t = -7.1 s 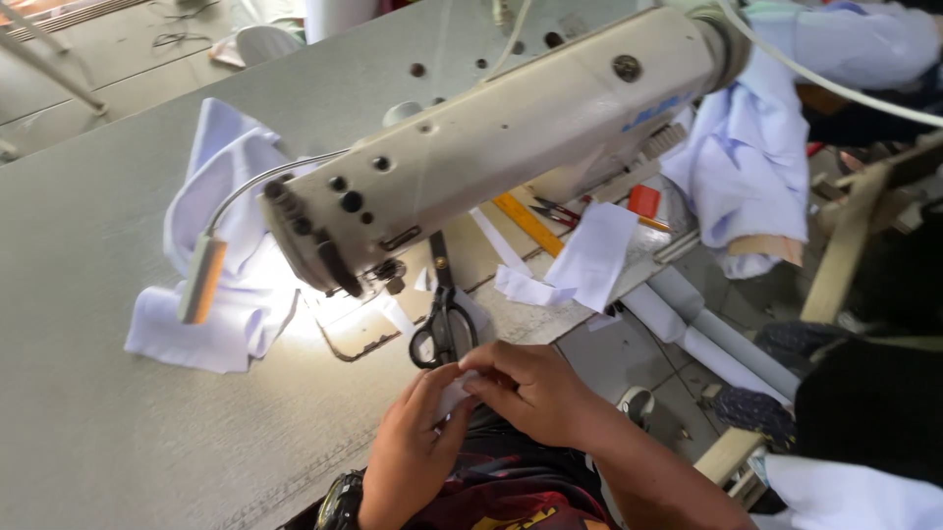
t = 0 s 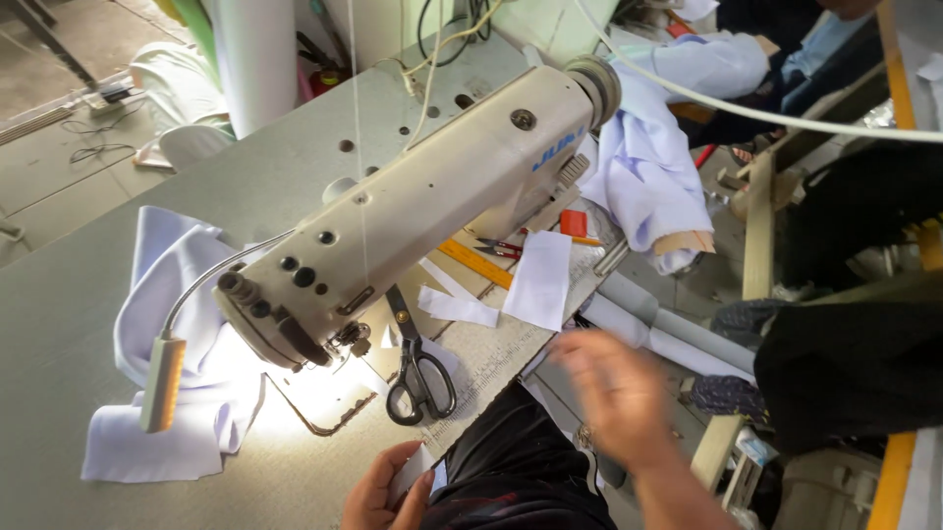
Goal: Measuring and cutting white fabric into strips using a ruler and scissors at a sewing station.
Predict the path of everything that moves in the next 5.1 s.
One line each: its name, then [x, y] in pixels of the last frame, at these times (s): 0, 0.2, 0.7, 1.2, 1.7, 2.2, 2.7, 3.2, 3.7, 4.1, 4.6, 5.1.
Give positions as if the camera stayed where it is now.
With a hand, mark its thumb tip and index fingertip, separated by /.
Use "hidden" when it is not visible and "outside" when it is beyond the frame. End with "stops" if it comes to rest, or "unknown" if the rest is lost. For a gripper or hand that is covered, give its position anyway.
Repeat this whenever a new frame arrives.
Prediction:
narrow white fabric strip: [414, 470] [409, 465] [398, 475] [397, 462] [397, 463] [414, 437] [423, 480] [414, 481] [409, 469] [417, 465] [420, 470] [419, 476]
left hand: [430, 475]/[423, 451] [427, 471]/[415, 444] [421, 473]/[397, 438] [406, 466]/[399, 443] [411, 453]/[409, 441] [416, 440]/[419, 437] [421, 426]/[418, 427] [415, 428]/[414, 431] stops
right hand: [585, 362]/[568, 355] [431, 442]/[432, 444] [414, 456]/[417, 467] [416, 456]/[411, 467] [421, 448]/[422, 451] [425, 431]/[423, 427] [431, 414]/[424, 414] [431, 419]/[424, 413] [429, 419]/[428, 418] [426, 427]/[423, 422] [429, 425]/[427, 421] [430, 417]/[432, 423]

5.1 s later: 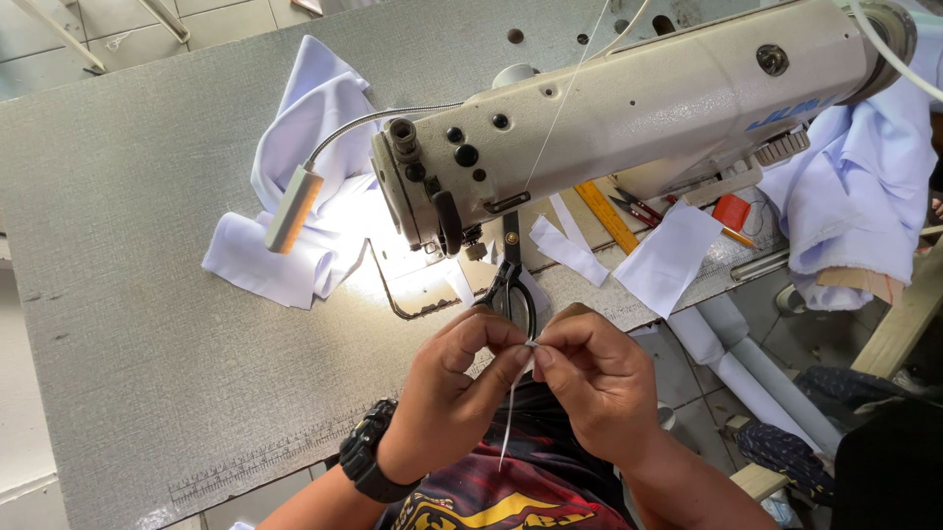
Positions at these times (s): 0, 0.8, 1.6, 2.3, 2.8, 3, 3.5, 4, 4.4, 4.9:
black tailor's scissors: [511, 264] [511, 264] [514, 260] [537, 289] [555, 393] [545, 398] [541, 396] [543, 401] [558, 345] [501, 305]
narrow white fabric strip: [513, 397] [495, 386] [466, 395] [454, 387] [464, 380] [465, 381] [462, 381] [464, 382] [474, 327] [462, 377]
left hand: [523, 349]/[516, 353] [522, 343]/[514, 355] [494, 332]/[483, 347] [474, 323]/[474, 330] [492, 315]/[492, 324] [485, 321]/[490, 324] [484, 325]/[488, 330] [487, 326]/[490, 330] [487, 332]/[476, 309] [487, 329]/[482, 328]
right hand: [543, 348]/[542, 354] [553, 331]/[539, 332] [497, 311]/[519, 278] [537, 313]/[543, 265] [563, 484]/[567, 395] [555, 489]/[553, 400] [549, 488]/[552, 398] [545, 483]/[547, 409] [548, 411]/[567, 340] [509, 356]/[500, 314]

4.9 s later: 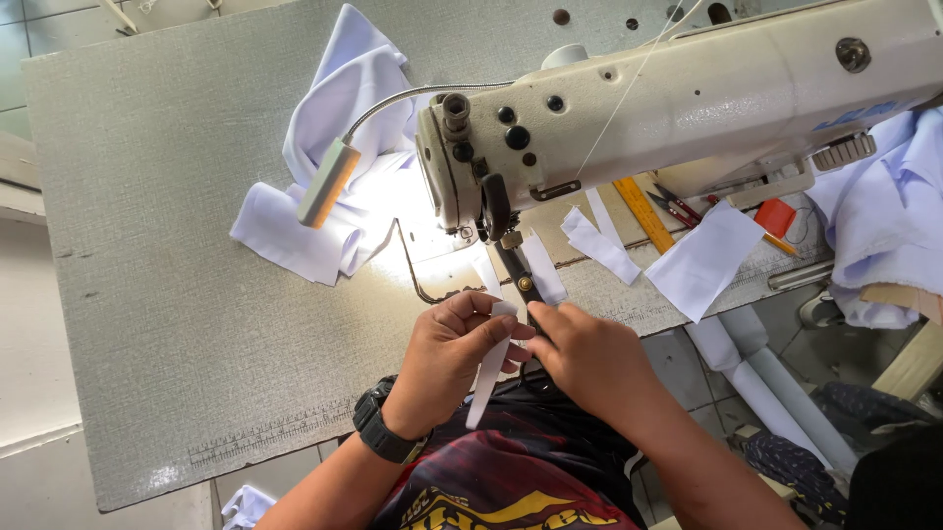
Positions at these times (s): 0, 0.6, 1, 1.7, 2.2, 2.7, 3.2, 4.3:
narrow white fabric strip: [489, 365] [494, 370] [481, 340] [453, 343] [494, 297] [553, 385] [543, 397] [563, 413]
folded white fabric scrap: [600, 246] [600, 246] [596, 212] [599, 211] [562, 261] [639, 375] hidden hidden
thin white fabric offcut: [603, 216] [603, 216] [603, 216] [603, 216] [603, 216] [603, 216] [603, 216] [690, 286]
left hand: [519, 318]/[513, 316] [523, 330]/[518, 343] [510, 333]/[524, 341] [490, 336]/[502, 346] [499, 305]/[489, 275] [551, 384]/[589, 354] [578, 397]/[589, 373] [606, 391]/[618, 352]
right hand: [534, 347]/[528, 303] [597, 237]/[598, 240] [598, 201]/[599, 211] [604, 240]/[603, 236] [558, 276]/[559, 267] [586, 380]/[583, 382] [677, 395]/[676, 372] [719, 347]/[699, 333]

